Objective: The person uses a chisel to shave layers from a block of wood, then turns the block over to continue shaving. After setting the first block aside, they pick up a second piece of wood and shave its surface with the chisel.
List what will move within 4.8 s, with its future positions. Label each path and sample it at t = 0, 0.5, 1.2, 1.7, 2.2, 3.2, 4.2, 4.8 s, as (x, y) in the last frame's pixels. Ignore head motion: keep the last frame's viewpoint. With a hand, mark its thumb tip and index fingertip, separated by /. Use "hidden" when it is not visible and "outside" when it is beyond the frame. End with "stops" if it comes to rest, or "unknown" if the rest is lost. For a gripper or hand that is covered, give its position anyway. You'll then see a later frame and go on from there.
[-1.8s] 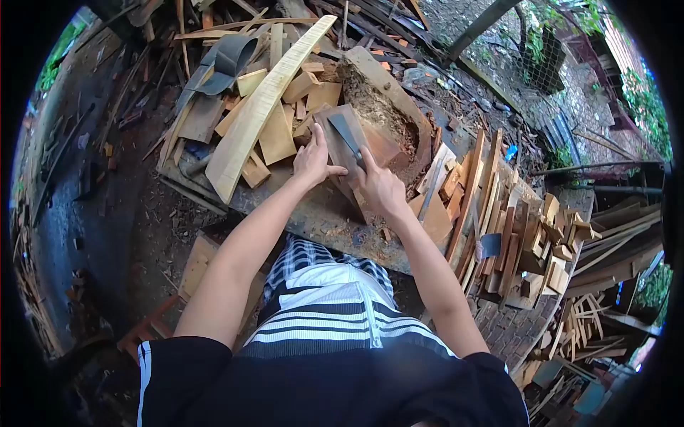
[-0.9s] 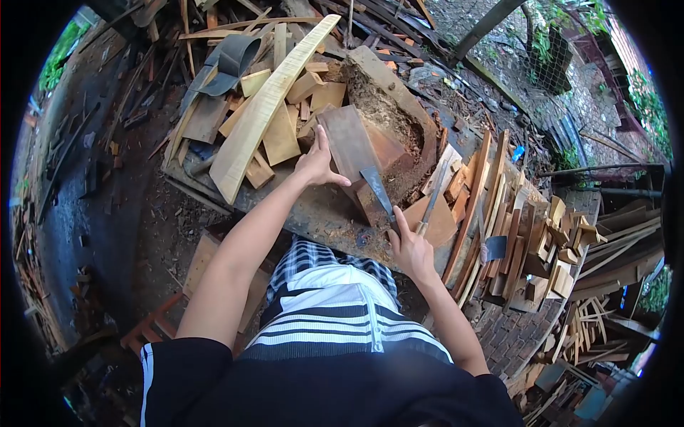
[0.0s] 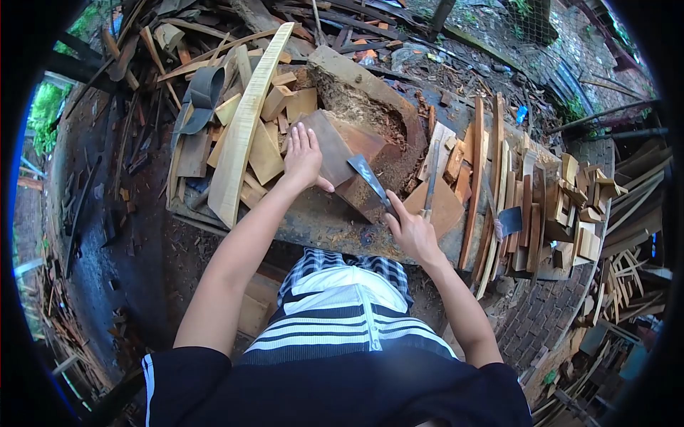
wide-bladed chisel: (376, 187) (367, 173) (349, 143) (344, 137) (362, 161) (375, 181) (359, 159) (362, 161)
right hand: (389, 217)/(391, 191) (380, 201)/(381, 175) (361, 167)/(364, 147) (354, 159)/(357, 140) (377, 189)/(378, 167) (391, 209)/(391, 187) (374, 183)/(373, 164) (377, 185)/(377, 166)

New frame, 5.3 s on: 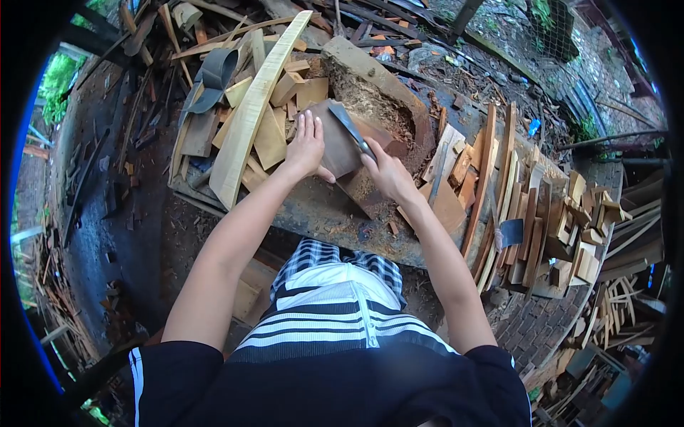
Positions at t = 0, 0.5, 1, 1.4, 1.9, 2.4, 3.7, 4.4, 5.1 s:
wide-bladed chisel: (355, 135) (361, 149) (352, 136) (364, 152) (362, 152) (359, 159) (354, 127) (351, 156) (339, 157)
grey-brown rectangular wood block: (330, 140) (333, 140) (331, 141) (329, 130) (328, 126) hidden (332, 127) (327, 126) (324, 126)
left hand: (328, 184)/(314, 118) (328, 184)/(314, 118) (326, 184)/(313, 118) (326, 123)/(301, 104) (326, 108)/(315, 88) unknown
right hand: (366, 157)/(368, 140) (372, 176)/(377, 155) (361, 164)/(367, 142) (372, 182)/(379, 158) (364, 182)/(375, 159) (361, 195)/(373, 175) (355, 153)/(367, 139) (352, 189)/(367, 166) (343, 192)/(359, 175)

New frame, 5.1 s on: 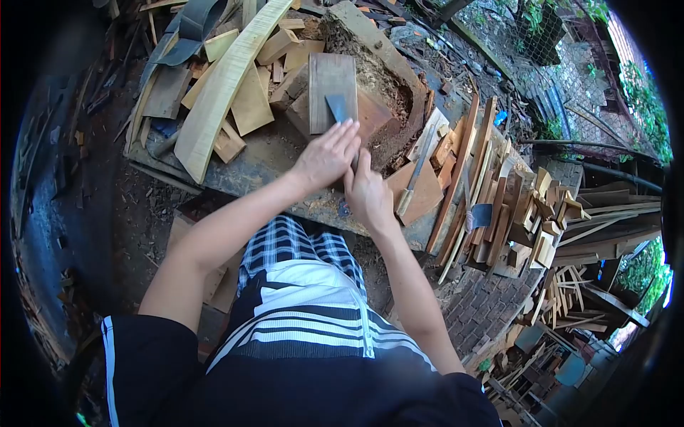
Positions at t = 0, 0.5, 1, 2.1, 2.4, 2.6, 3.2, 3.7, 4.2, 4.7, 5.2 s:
wide-bladed chisel: (345, 130) (342, 132) (369, 163) (361, 156) (362, 134) (359, 160) (365, 129) (362, 119) (365, 119) (365, 109) (365, 135)
left hand: (347, 153)/(353, 135) (345, 156)/(350, 138) (340, 140)/(340, 106) (355, 175)/(386, 162) (368, 165)/(370, 160) (365, 189)/(367, 186) (370, 157)/(375, 151) (327, 73)/(287, 61) (333, 74)/(314, 52) stops
right hand: (349, 169)/(366, 152) (346, 171)/(360, 161) (368, 194)/(375, 191) (361, 191)/(370, 186) (360, 172)/(372, 170) (358, 197)/(370, 194) (366, 163)/(378, 164) (362, 151)/(375, 154) (363, 149)/(372, 153) (365, 140)/(373, 142) (367, 169)/(373, 172)

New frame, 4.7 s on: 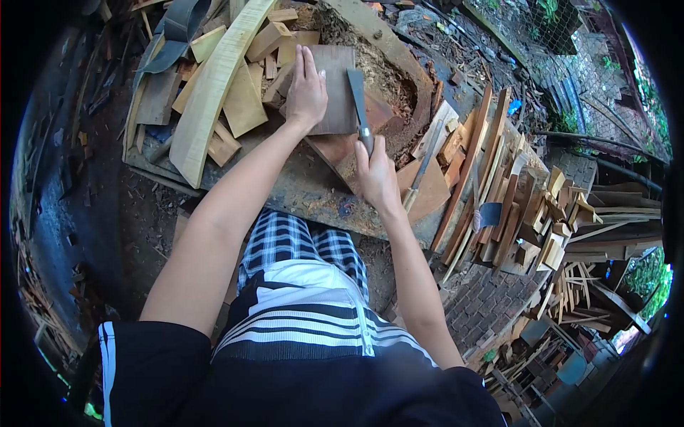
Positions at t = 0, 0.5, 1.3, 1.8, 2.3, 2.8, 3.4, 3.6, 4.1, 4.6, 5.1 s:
wide-bladed chisel: (360, 111) (361, 139) (362, 111) (368, 124) (368, 116) (366, 107) (358, 77) (358, 89) (358, 134) (348, 156) (345, 149)
right hand: (360, 146)/(370, 147) (362, 178)/(369, 180) (366, 146)/(370, 153) (377, 147)/(367, 159) (376, 137)/(367, 149) (367, 132)/(375, 140) (359, 106)/(375, 110) (357, 117)/(374, 121) (356, 164)/(373, 163) (346, 189)/(364, 185) (342, 177)/(362, 175)

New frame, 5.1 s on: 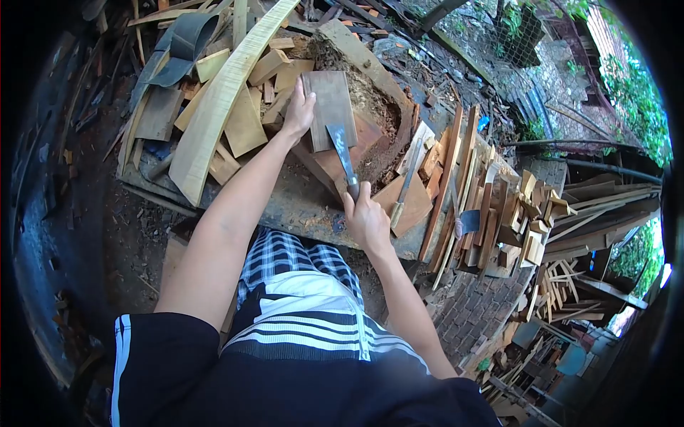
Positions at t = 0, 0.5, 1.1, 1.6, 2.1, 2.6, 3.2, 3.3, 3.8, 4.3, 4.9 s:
wide-bladed chisel: (346, 162) (372, 138) (376, 169) (380, 169) (382, 166) (382, 167) (387, 164) (377, 175) (362, 146) (360, 148) (358, 169)
grey-brown rectangular wood block: (329, 110) (330, 110) (334, 118) (322, 121) (335, 115) (328, 128) (334, 140) (338, 141) (337, 140) (335, 138) (331, 131)
left hand: (313, 93)/(297, 74) (342, 106)/(308, 74) (348, 122)/(330, 93) (332, 132)/(329, 97) (343, 134)/(325, 89) (323, 124)/(310, 103) (323, 152)/(304, 142) (326, 159)/(310, 138) (325, 188)/(330, 128) (323, 186)/(329, 127) (323, 179)/(326, 117)
right hand: (346, 187)/(362, 185) (370, 161)/(375, 164) (374, 196)/(376, 196) (379, 196)/(381, 196) (381, 193)/(385, 191) (381, 194)/(387, 185) (386, 197)/(395, 181) (382, 210)/(392, 189) (366, 182)/(378, 162) (364, 181)/(374, 165) (360, 197)/(372, 181)

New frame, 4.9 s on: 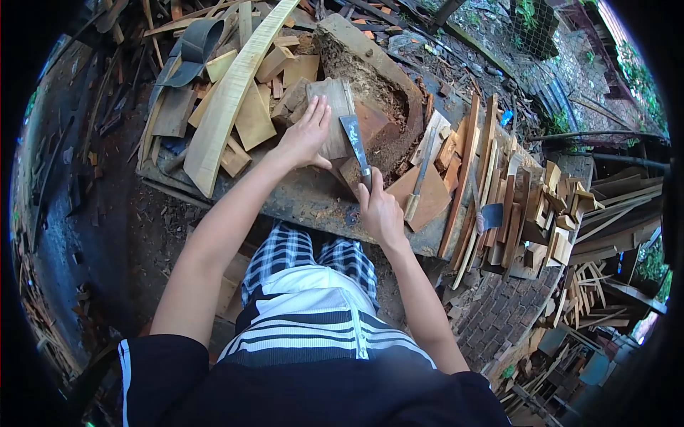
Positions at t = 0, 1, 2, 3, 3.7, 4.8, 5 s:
wide-bladed chisel: (359, 154) (352, 118) (354, 125) (343, 107) (344, 108) (341, 127) (337, 114)
left hand: (327, 167)/(326, 105) (334, 143)/(309, 78) stops
right hand: (361, 182)/(375, 167) (354, 147)/(368, 148) (354, 147)/(369, 147) (344, 133)/(362, 134) (345, 133)/(362, 135) (345, 155)/(361, 152) (341, 144)/(358, 142)

